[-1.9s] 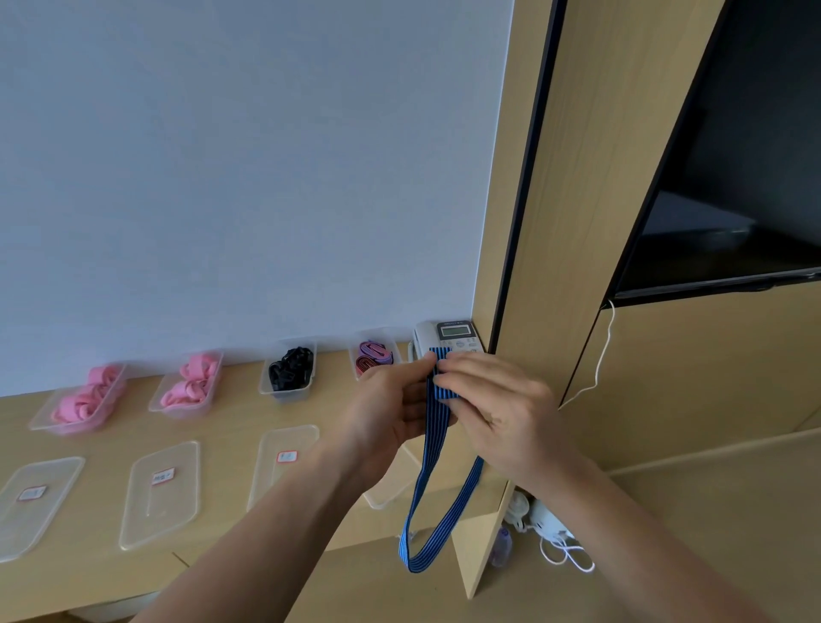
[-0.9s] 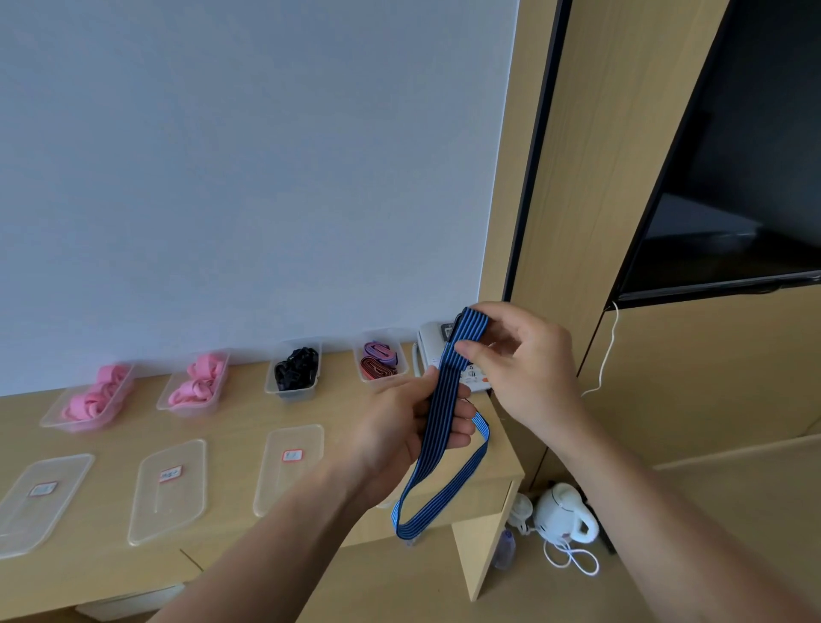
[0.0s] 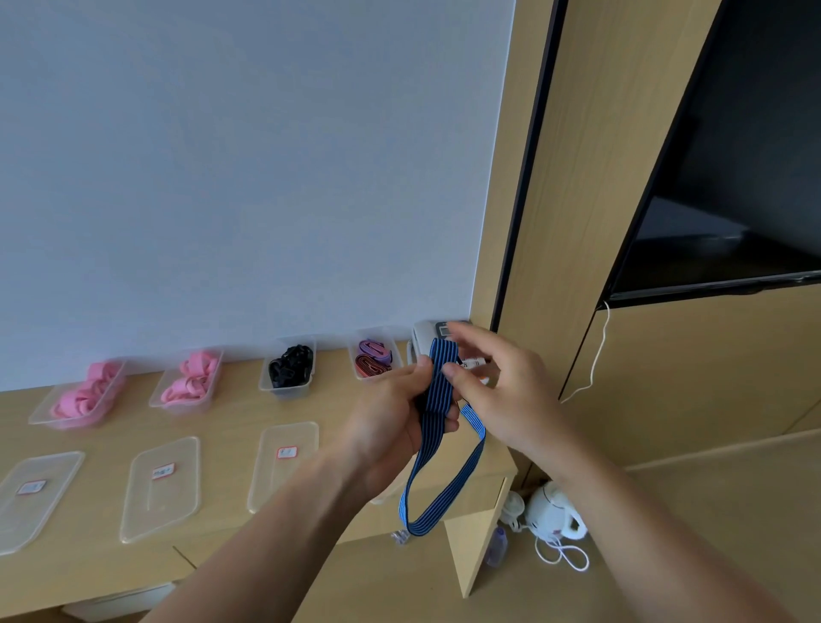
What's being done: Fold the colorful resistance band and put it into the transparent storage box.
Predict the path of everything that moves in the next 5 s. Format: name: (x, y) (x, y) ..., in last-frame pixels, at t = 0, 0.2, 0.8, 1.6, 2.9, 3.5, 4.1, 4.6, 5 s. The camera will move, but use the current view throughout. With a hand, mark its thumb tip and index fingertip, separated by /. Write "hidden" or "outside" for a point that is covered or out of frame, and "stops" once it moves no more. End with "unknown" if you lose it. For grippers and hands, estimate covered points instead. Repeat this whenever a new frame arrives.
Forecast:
blue striped resistance band: (436, 409) (433, 410) (436, 418) (439, 391) (458, 368) (453, 387) (463, 387) (470, 372) (460, 397)
left hand: (430, 357)/(463, 376) (423, 351)/(462, 373) (429, 360)/(468, 386) (427, 341)/(457, 352) (441, 343)/(482, 378) (437, 333)/(469, 345) (461, 342)/(489, 356) (454, 341)/(488, 378) (447, 330)/(486, 358)
right hand: (448, 363)/(445, 326) (444, 370)/(432, 333) (444, 377)/(435, 346) (440, 393)/(441, 383) (467, 335)/(474, 295) (485, 373)/(447, 355) (460, 376)/(461, 329) (475, 343)/(481, 295) (474, 340)/(476, 316)

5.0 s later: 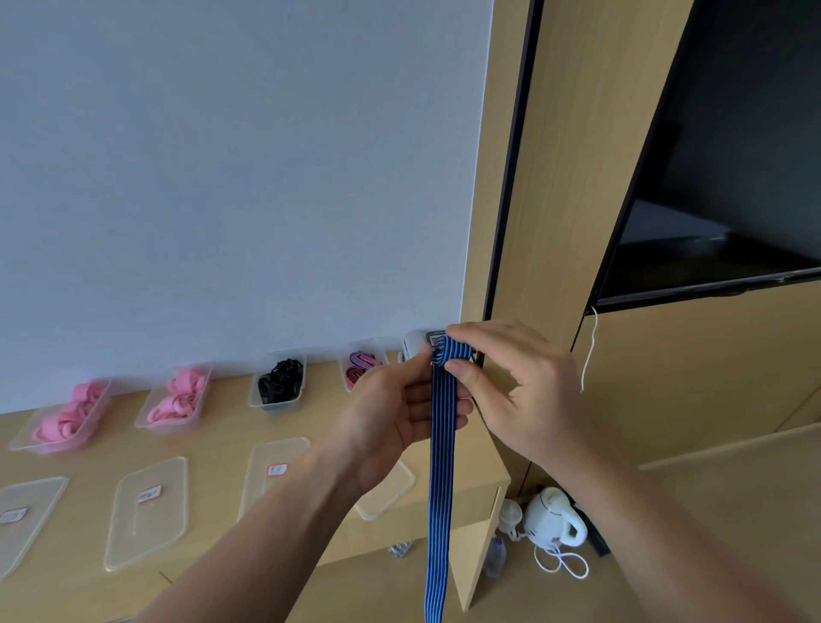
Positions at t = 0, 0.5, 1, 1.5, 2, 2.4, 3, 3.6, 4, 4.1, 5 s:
blue striped resistance band: (444, 411) (429, 402) (435, 407) (439, 410) (425, 419) (430, 419) (440, 402) (423, 414) (429, 415) (430, 415) (438, 400)
left hand: (430, 344)/(469, 372) (425, 349)/(451, 360) (439, 355)/(462, 374) (424, 357)/(470, 399) (414, 348)/(448, 369) (435, 354)/(460, 372) (428, 348)/(461, 404) (427, 360)/(445, 378) (436, 388)/(451, 384) (438, 394)/(453, 388) (421, 354)/(458, 400)
right hand: (456, 354)/(457, 330) (429, 394)/(433, 384) (439, 382)/(442, 332) (446, 373)/(455, 331) (427, 397)/(440, 393) (427, 409)/(436, 354) (438, 373)/(445, 321) (429, 405)/(427, 384) (432, 393)/(432, 340) (432, 406)/(426, 352) (448, 384)/(452, 348)

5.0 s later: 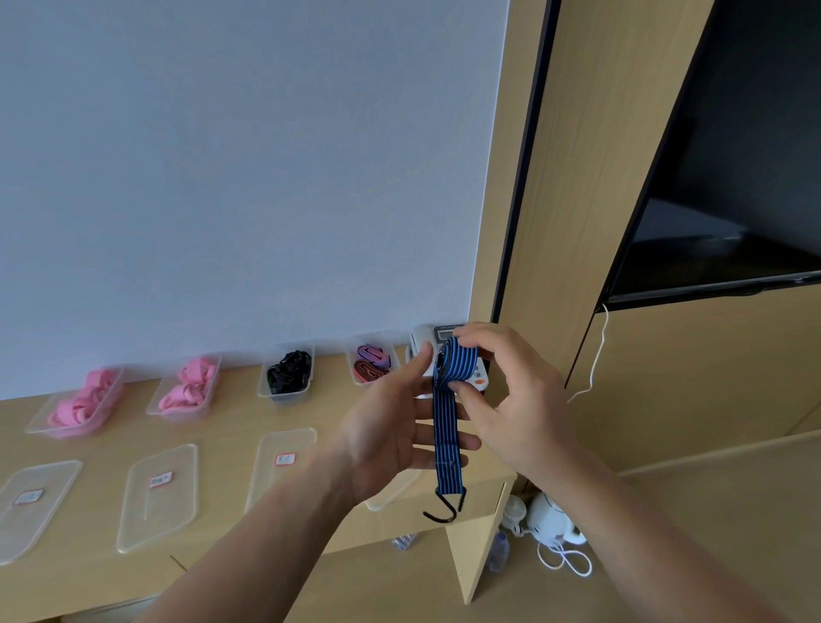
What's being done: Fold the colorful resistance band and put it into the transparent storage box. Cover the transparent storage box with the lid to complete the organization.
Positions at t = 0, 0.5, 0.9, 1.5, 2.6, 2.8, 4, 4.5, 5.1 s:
blue striped resistance band: (449, 392) (433, 410) (442, 415) (414, 390) (369, 381) (359, 394) (364, 355) stops
clear lid with red-edged label: (393, 486) (393, 486) (393, 486) (393, 486) (393, 486) (393, 486) (393, 486) (393, 486) (371, 468)
left hand: (433, 346)/(469, 393) (434, 356)/(450, 378) (442, 372)/(458, 384) (411, 363)/(417, 360) (360, 383)/(363, 363) (356, 396)/(355, 376) (360, 367)/(347, 357) (342, 378)/(343, 364) (323, 409)/(327, 396)
right hand: (460, 376)/(464, 340) (434, 422)/(436, 394) (460, 416)/(446, 399) (431, 439)/(436, 420) (401, 391)/(383, 374) (370, 379)/(355, 361) (359, 349)/(360, 345) (354, 363)/(359, 341) (338, 475)/(354, 435)

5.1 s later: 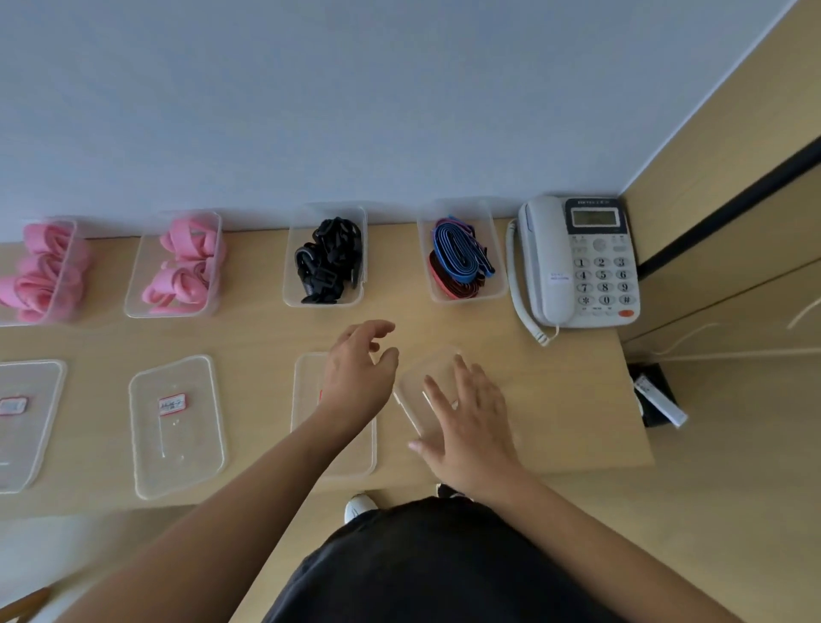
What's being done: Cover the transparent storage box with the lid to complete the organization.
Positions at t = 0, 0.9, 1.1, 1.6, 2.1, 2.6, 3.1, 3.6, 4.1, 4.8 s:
clear lid with red-edged label: (443, 401) (466, 256) (462, 255) (461, 255) (459, 255) (461, 256) (460, 253) (461, 259) (462, 252) (462, 247)
left hand: (388, 348)/(393, 324) (432, 231)/(414, 229) (431, 236)/(424, 225) (421, 240)/(426, 229) (425, 246)/(419, 234) (426, 243)/(418, 198) (420, 247)/(418, 264) (425, 240)/(420, 200) (441, 296)/(438, 226) (334, 284)/(329, 256)
right hand: (409, 440)/(429, 376) (424, 248)/(457, 215) (426, 246)/(459, 214) (425, 241)/(456, 215) (423, 247)/(456, 207) (421, 244)/(452, 218) (425, 248)/(454, 214) (460, 234)/(463, 213) (453, 275)/(471, 231) (384, 335)/(400, 312)

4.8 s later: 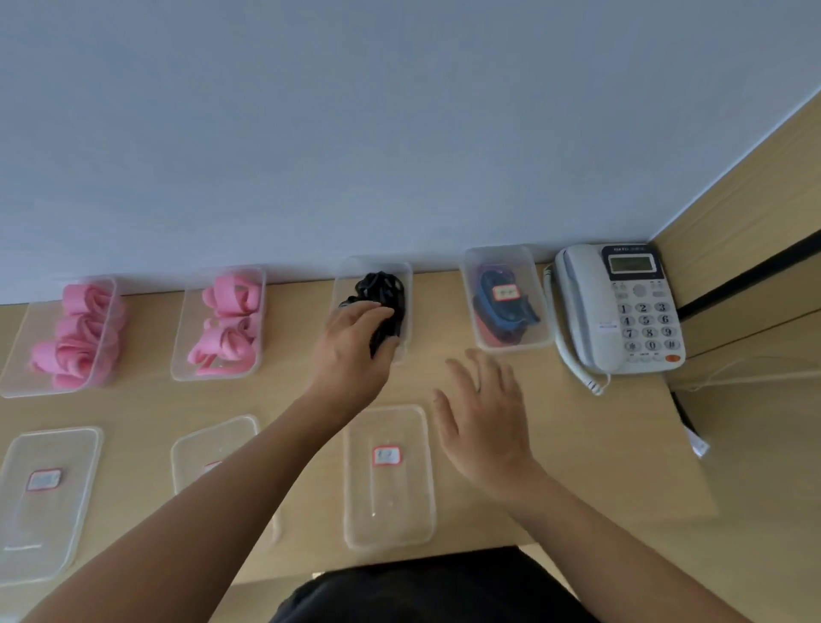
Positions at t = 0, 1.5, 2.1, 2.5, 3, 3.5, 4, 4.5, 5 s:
clear lid with red-edged label: (389, 475) (377, 310) (374, 320) (372, 319) (374, 313) stops
clear lid with red-edged label: (221, 475) (221, 475) (221, 475) (221, 475) (221, 475) (221, 475) (163, 494) (201, 322) (224, 324)
left hand: (387, 340)/(381, 312) (342, 305)/(336, 304) (349, 320)/(346, 270) (353, 315)/(348, 269) (364, 367)/(351, 294) (197, 376)/(189, 352) (109, 412)/(120, 400) (161, 312)/(175, 319) (196, 310)/(192, 318)
right hand: (443, 392)/(456, 367) (324, 320)/(367, 280) (375, 305)/(387, 283) (377, 304)/(390, 273) (371, 330)/(390, 289) (270, 406)/(286, 394) (117, 530)/(175, 462) (154, 329)/(210, 293) (174, 325)/(229, 299)

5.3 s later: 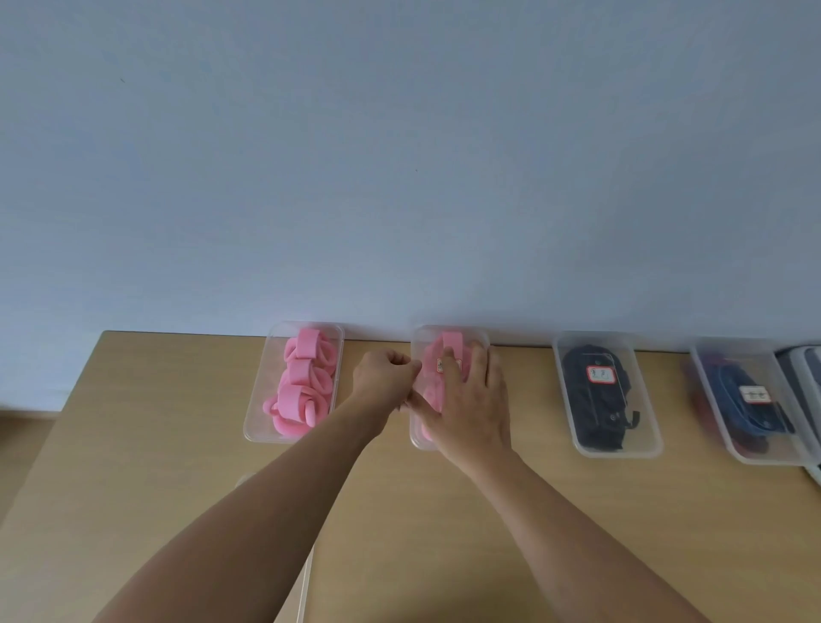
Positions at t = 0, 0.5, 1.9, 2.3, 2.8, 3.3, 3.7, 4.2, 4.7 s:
clear lid with red-edged label: (289, 584) (289, 584) (289, 584) (289, 584) (258, 554) (247, 427) (295, 381) (303, 381) (299, 416)
clear box of pink bands: (298, 384) (298, 384) (298, 384) (298, 384) (298, 384) (298, 384) (298, 384) (298, 384) (298, 419)
left hand: (413, 364)/(412, 373) (420, 375)/(413, 383) (419, 442)/(424, 376) (404, 435)/(400, 390) (184, 458)/(190, 430) (165, 385)/(181, 386) (258, 358)/(263, 363) (269, 363)/(263, 368) (261, 395)/(274, 340)
right hand: (406, 389)/(450, 349) (424, 391)/(451, 350) (437, 427)/(469, 376) (432, 421)/(462, 375) (183, 580)/(245, 498) (176, 457)/(231, 383) (232, 390)/(282, 340) (237, 387)/(288, 336) (257, 405)/(310, 350)

